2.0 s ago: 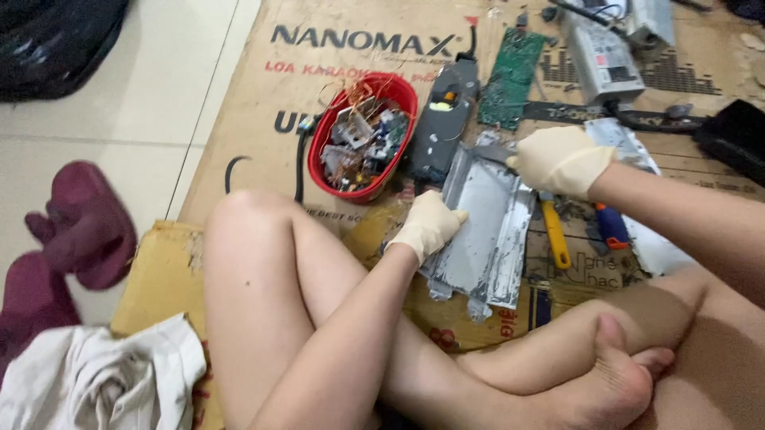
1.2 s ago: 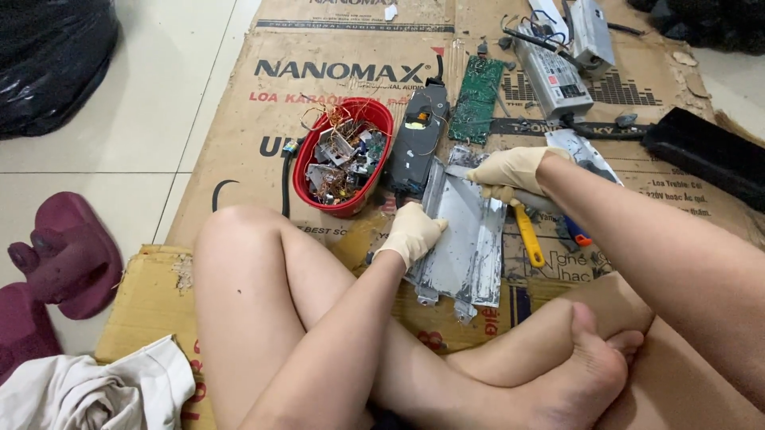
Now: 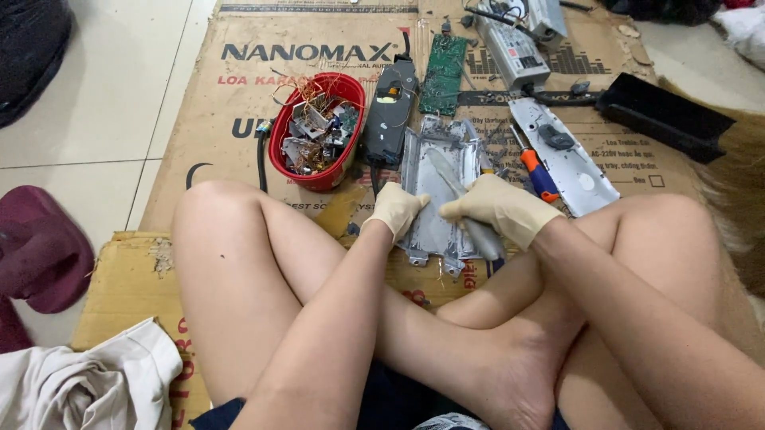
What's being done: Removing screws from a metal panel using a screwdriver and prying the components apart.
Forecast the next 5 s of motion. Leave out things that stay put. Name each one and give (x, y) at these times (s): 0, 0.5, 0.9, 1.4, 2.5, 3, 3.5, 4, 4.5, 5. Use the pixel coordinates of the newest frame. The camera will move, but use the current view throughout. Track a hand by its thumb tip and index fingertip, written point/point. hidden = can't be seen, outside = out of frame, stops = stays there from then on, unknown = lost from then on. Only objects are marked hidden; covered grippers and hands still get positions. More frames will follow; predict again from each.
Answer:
silver aluminium casing: (439, 193) (438, 192) (433, 193) (443, 156) (439, 143) (440, 147) (432, 154) (438, 160) (439, 185) (438, 189)
grey metal knife: (464, 203) (449, 190) (443, 175) (521, 129) (485, 126) (460, 158) (451, 166) (453, 152) (459, 159) (454, 154)
left hand: (424, 201)/(409, 201) (426, 201)/(413, 202) (423, 192)/(396, 193) (424, 167)/(410, 167) (422, 156)/(423, 156) (422, 163)/(421, 164) (429, 168)/(419, 165) (425, 165)/(424, 168) (421, 193)/(414, 186) (426, 191)/(411, 194)
right hand: (439, 215)/(463, 215) (434, 201)/(441, 191) (450, 198)/(447, 188) (511, 140)/(526, 120) (482, 149)/(493, 124) (451, 172)/(448, 154) (444, 170)/(442, 159) (444, 161)/(447, 153) (453, 171)/(458, 174) (458, 171)/(463, 174)

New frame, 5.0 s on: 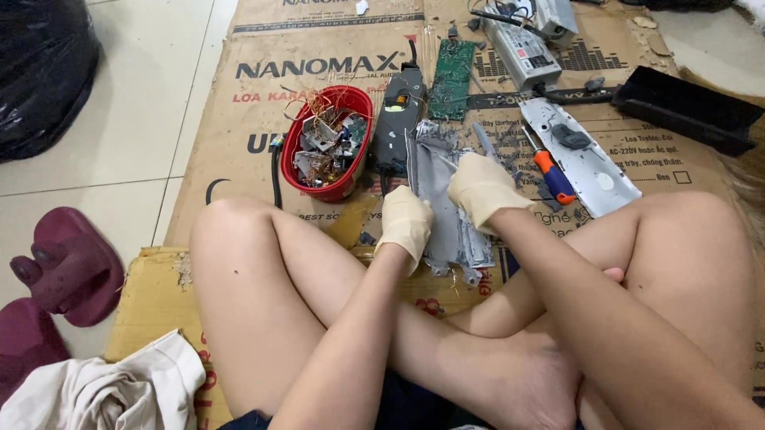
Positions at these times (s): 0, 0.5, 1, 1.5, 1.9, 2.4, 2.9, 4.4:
grey metal knife: (454, 165) (441, 170) (442, 176) (462, 171) (447, 172) (435, 171) (430, 172) (468, 188)
right hand: (459, 183)/(464, 185) (448, 179)/(454, 185) (458, 185)/(462, 186) (475, 193)/(475, 195) (450, 191)/(450, 191) (447, 179)/(450, 181) (438, 195)/(438, 199) (478, 215)/(477, 217)

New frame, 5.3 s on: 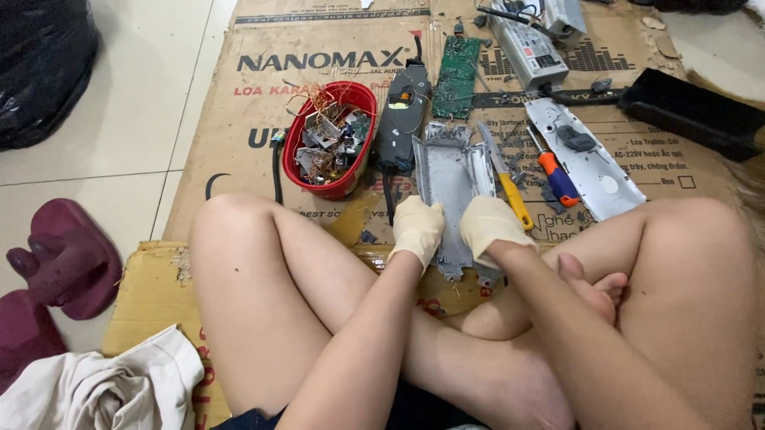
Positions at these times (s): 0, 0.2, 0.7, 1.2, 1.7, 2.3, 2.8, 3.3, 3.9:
silver aluminium casing: (451, 201) (450, 201) (450, 199) (449, 190) (439, 177) (444, 178) (450, 173) stops
grey metal knife: (476, 193) (475, 193) (496, 204) (503, 219) (475, 206) (485, 201) (486, 202) (483, 199) (497, 172)
left hand: (439, 207)/(425, 213) (440, 206)/(427, 211) (436, 205)/(426, 211) (431, 198)/(425, 204) (459, 187)/(429, 190) (405, 167)/(438, 180) (448, 166)/(466, 181) (463, 173)/(466, 183) (473, 164)/(467, 179)
right hand: (476, 212)/(476, 214) (471, 220)/(477, 222) (486, 207)/(483, 223) (494, 219)/(495, 240) (480, 227)/(482, 190) (490, 218)/(492, 199) (485, 216)/(484, 198) (481, 217)/(483, 215) (491, 213)/(497, 187)

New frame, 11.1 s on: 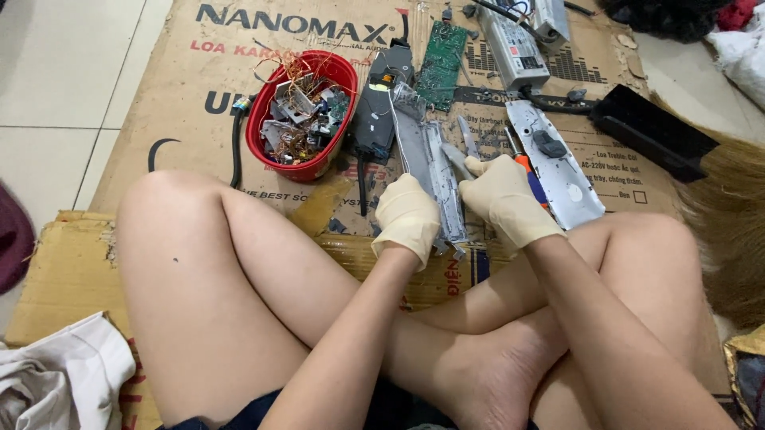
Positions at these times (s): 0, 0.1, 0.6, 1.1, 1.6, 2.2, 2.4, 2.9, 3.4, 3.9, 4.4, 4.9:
grey metal knife: (463, 167) (461, 167) (463, 157) (456, 159) (470, 159) (459, 173) (455, 162) (452, 155) (469, 152) (462, 160) (461, 150) (458, 150)
right hand: (460, 188)/(470, 168) (459, 185)/(469, 168) (467, 152)/(479, 166) (457, 169)/(463, 162) (455, 181)/(468, 158) (453, 190)/(459, 170) (445, 189)/(451, 170) (454, 164)/(461, 163) (484, 184)/(491, 179) (473, 193)/(479, 187) (481, 181)/(479, 175) (479, 182)/(475, 172)

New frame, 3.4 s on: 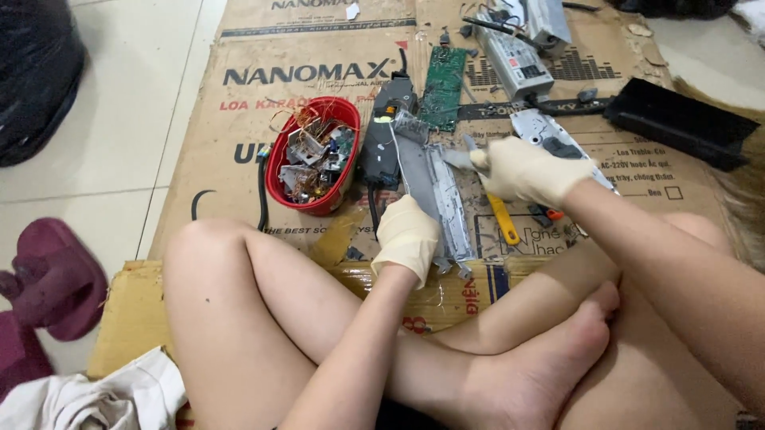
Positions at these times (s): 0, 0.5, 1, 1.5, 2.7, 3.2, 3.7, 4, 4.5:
silver aluminium casing: (432, 191) (432, 192) (431, 193) (427, 193) (432, 190) (434, 186) (444, 205) (422, 211) (438, 191)
grey metal knife: (469, 160) (467, 168) (465, 158) (461, 159) (490, 155) (496, 149) (537, 148) (485, 181) (549, 147)
left hand: (422, 223)/(417, 220) (421, 225)/(416, 220) (422, 228)/(415, 222) (418, 226)/(413, 222) (415, 216)/(413, 216) (418, 206)/(416, 208) (413, 223)/(403, 214) (396, 221)/(380, 214) (416, 210)/(399, 204)
right hand: (487, 190)/(497, 183) (482, 198)/(489, 192) (488, 185)/(487, 179) (485, 188)/(483, 177) (494, 181)/(498, 144) (485, 186)/(509, 145) (502, 174)/(514, 164) (506, 189)/(513, 176) (524, 185)/(536, 171)

